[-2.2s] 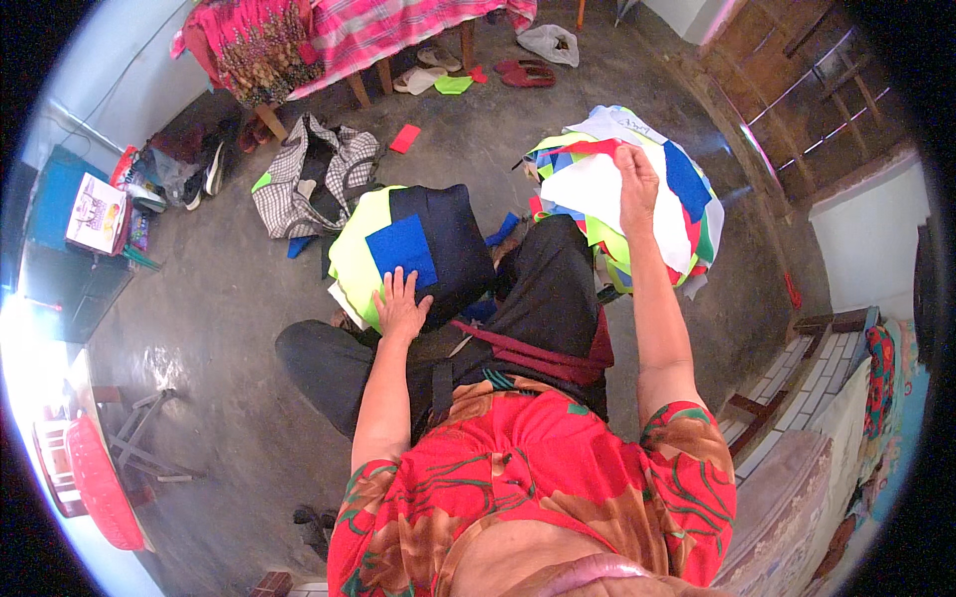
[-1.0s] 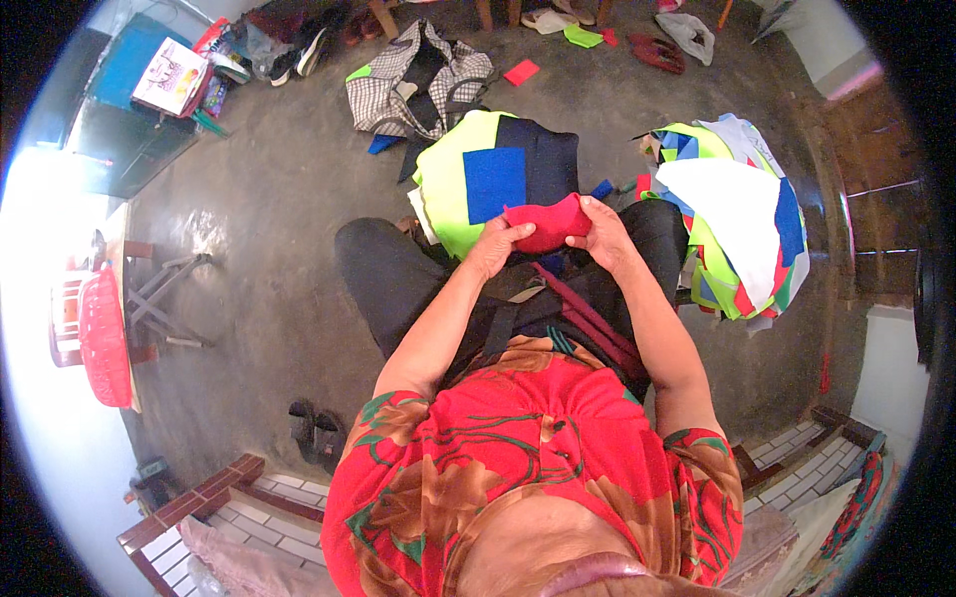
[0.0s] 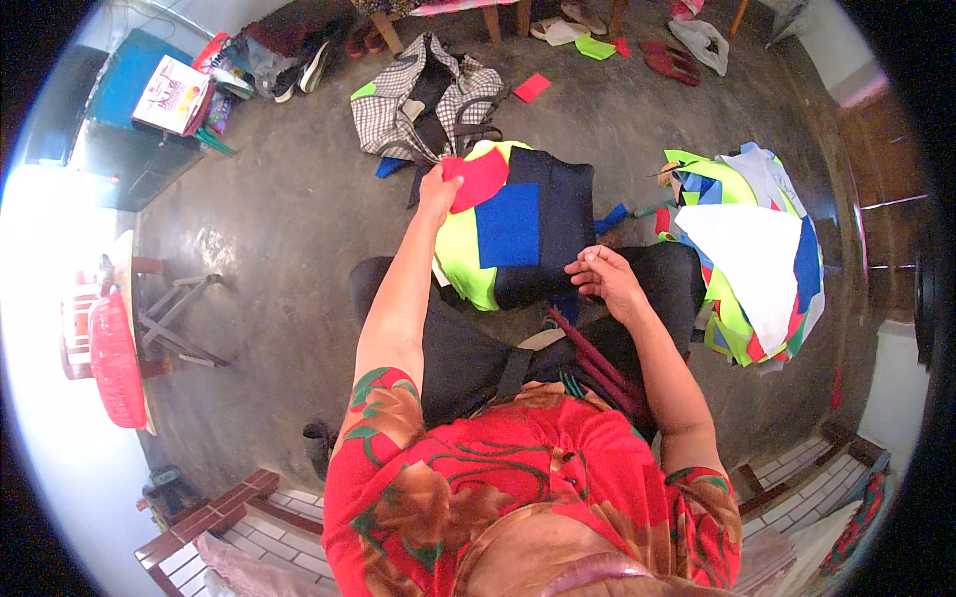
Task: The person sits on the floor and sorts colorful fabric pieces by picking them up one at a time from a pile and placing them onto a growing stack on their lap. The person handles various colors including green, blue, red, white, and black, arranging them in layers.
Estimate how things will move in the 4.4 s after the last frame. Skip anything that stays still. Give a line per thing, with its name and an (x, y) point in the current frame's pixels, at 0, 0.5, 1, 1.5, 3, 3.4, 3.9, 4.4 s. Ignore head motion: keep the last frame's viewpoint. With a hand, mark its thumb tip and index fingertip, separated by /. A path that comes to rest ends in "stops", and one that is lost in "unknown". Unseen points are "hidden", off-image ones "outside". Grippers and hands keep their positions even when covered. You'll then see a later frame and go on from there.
blue fabric piece: (808, 264) (808, 264) (808, 264) (808, 264) (806, 244) (788, 242) (564, 267) (554, 267)
left hand: (464, 176)/(460, 163) (459, 176)/(450, 165) (460, 202)/(454, 172) (510, 257)/(507, 223) unknown
right hand: (589, 253)/(583, 259) (590, 254)/(584, 261) (578, 252)/(571, 255) (589, 252)/(581, 255) (809, 269)/(809, 272) (825, 261)/(818, 253) (597, 248)/(594, 249) (594, 246)/(589, 246)

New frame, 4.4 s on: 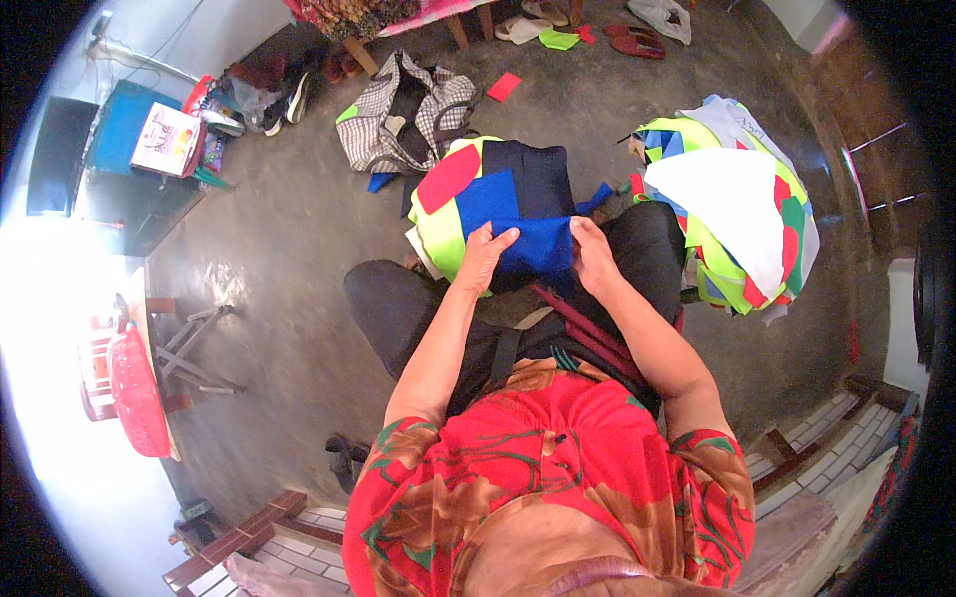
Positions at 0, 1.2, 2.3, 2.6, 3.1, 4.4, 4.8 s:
blue fabric piece: (535, 246) (505, 166) stops
large white triangular fabric piece: (727, 200) (727, 200) (727, 200) (727, 200) (739, 198) (638, 244) (612, 242)
tapered red fabric piece: (754, 294) (754, 294) (754, 294) (754, 294) (754, 294) (704, 256) (709, 254)
left hand: (516, 230)/(516, 219) (501, 200)/(477, 181) (495, 236)/(497, 226) (500, 235)/(500, 224) (502, 235)/(502, 225) (525, 226)/(562, 242) (545, 258)/(548, 255)
right hand: (571, 221)/(567, 221) (556, 228)/(551, 225) (586, 229)/(581, 223) (681, 217)/(700, 189) (682, 201)/(686, 193) (569, 273)/(571, 265) (654, 251)/(663, 236)

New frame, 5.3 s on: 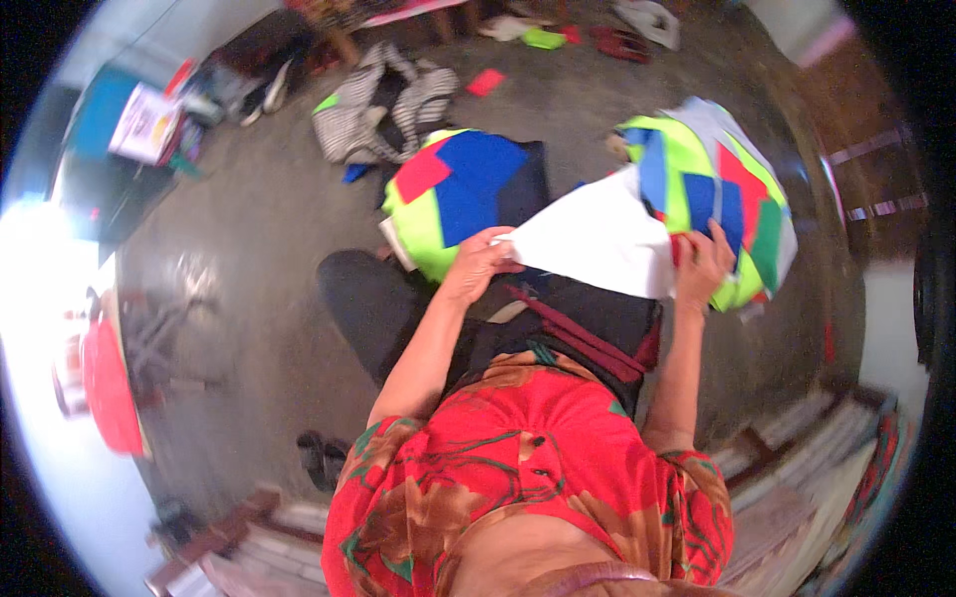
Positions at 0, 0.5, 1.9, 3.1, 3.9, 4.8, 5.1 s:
large white triangular fabric piece: (600, 236) (422, 220) (419, 205) (433, 224) (438, 198) (415, 203) (431, 184)
left hand: (508, 242)/(514, 232) (389, 200)/(379, 166) (449, 268)/(440, 258) (434, 179)/(423, 180) (397, 201)/(381, 205) (376, 195)/(359, 195) (432, 201)/(415, 182)

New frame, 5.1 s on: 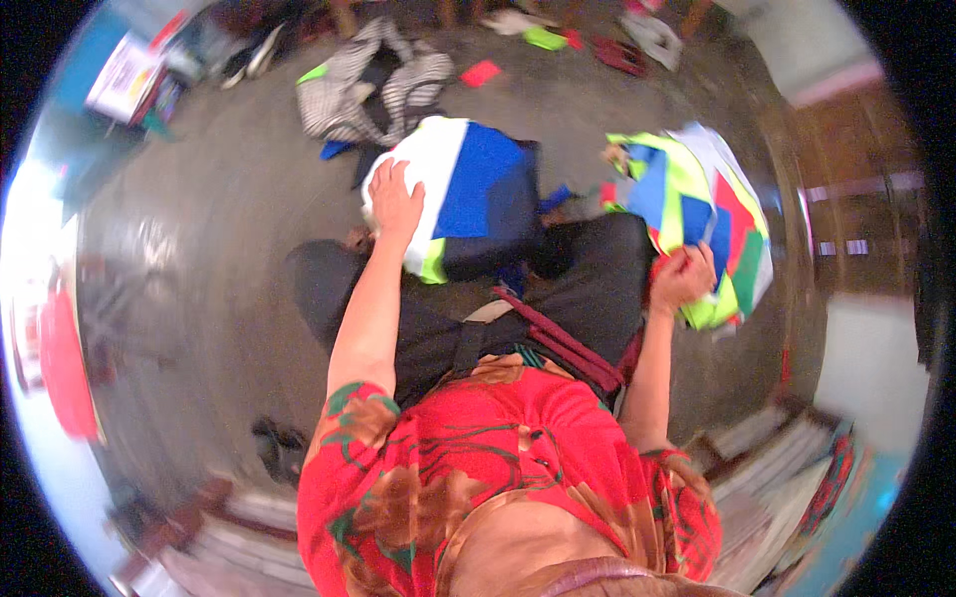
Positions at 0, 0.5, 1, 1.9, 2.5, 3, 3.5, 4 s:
green triangular fabric piece: (747, 270) (747, 270) (747, 270) (747, 270) (765, 255) (762, 253) (758, 251) (706, 233)
left hand: (418, 188)/(402, 166) (449, 225)/(439, 192) unknown
right hand: (682, 248)/(687, 247) (678, 249)/(686, 249) (701, 257)/(707, 254) (694, 187)/(707, 180) (736, 241)/(748, 241) (736, 238)/(742, 247) (747, 248)/(748, 254) (725, 241)/(721, 221)

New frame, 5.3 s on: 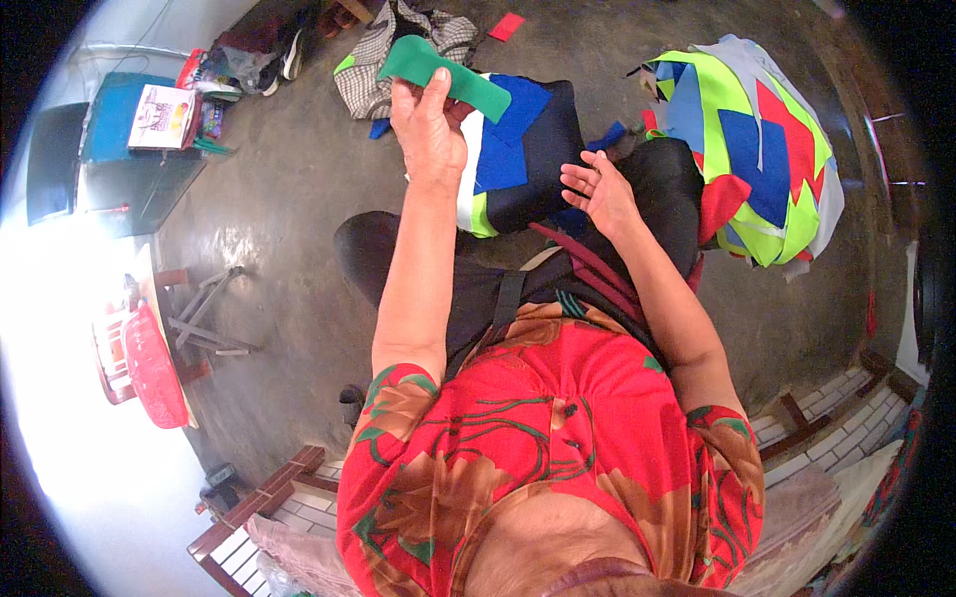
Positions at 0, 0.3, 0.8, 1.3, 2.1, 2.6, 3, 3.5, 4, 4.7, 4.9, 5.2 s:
green triangular fabric piece: (444, 78) (500, 169) (503, 174) (513, 179) (518, 169) stops
tapered red fabric piece: (721, 201) (721, 201) (721, 201) (721, 201) (721, 201) (721, 201) (721, 201) (726, 203) (702, 190) (557, 185) (555, 185) (530, 185)
left hand: (449, 78)/(430, 64) (488, 189)/(477, 178) (503, 202)/(495, 198) (505, 209)/(510, 211) (514, 210)/(507, 181) (518, 219)/(506, 178) (518, 221)/(505, 179) (517, 221)/(505, 179) (521, 218)/(507, 177) (506, 175)/(556, 180) (516, 187)/(543, 178) (511, 178)/(516, 170)
right hand: (600, 154)/(582, 156) (594, 158)/(580, 157) (588, 158)/(580, 156) (585, 159)/(578, 156) (574, 166)/(569, 160) (595, 171)/(584, 162) (741, 190)/(759, 176) (753, 194)/(759, 195) (718, 173)/(721, 172) (596, 155)/(600, 160) (598, 154)/(600, 159) (594, 160)/(596, 152)

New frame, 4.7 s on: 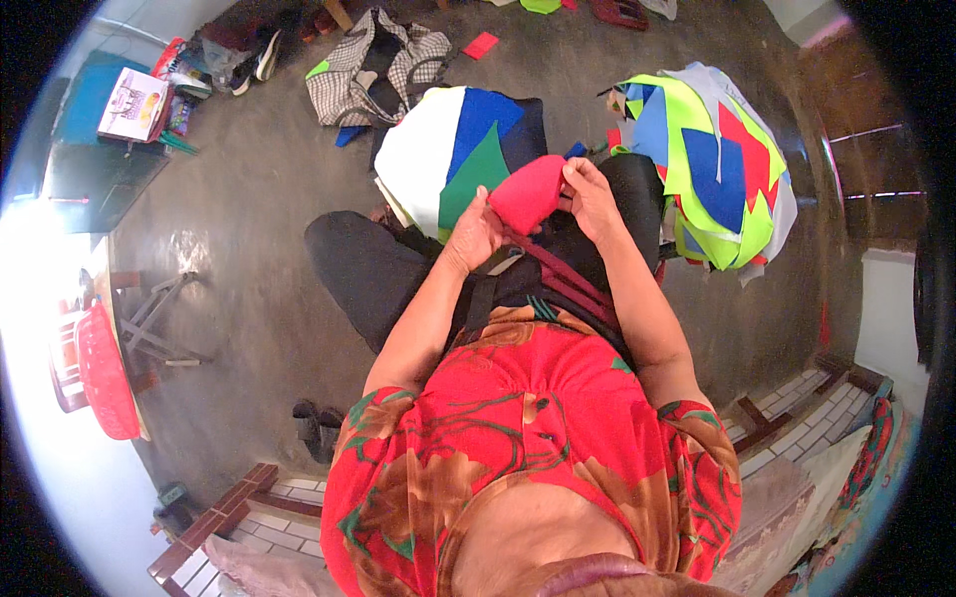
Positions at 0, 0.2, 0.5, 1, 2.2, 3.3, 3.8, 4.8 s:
tapered red fabric piece: (527, 194) (525, 194) (500, 193) (450, 65) (479, 111) stops
left hand: (479, 182)/(525, 190) (488, 193)/(513, 187) (483, 186)/(486, 179) (449, 68)/(450, 61) (471, 187)/(470, 183) (492, 111)/(485, 105) (499, 129)/(487, 106) (488, 200)/(487, 178)
right hand: (566, 167)/(569, 172) (567, 166)/(569, 171) (563, 171)/(565, 165) (556, 176)/(554, 169) (546, 180)/(541, 179) (523, 204)/(521, 207) (517, 204)/(516, 205) (615, 183)/(614, 175)

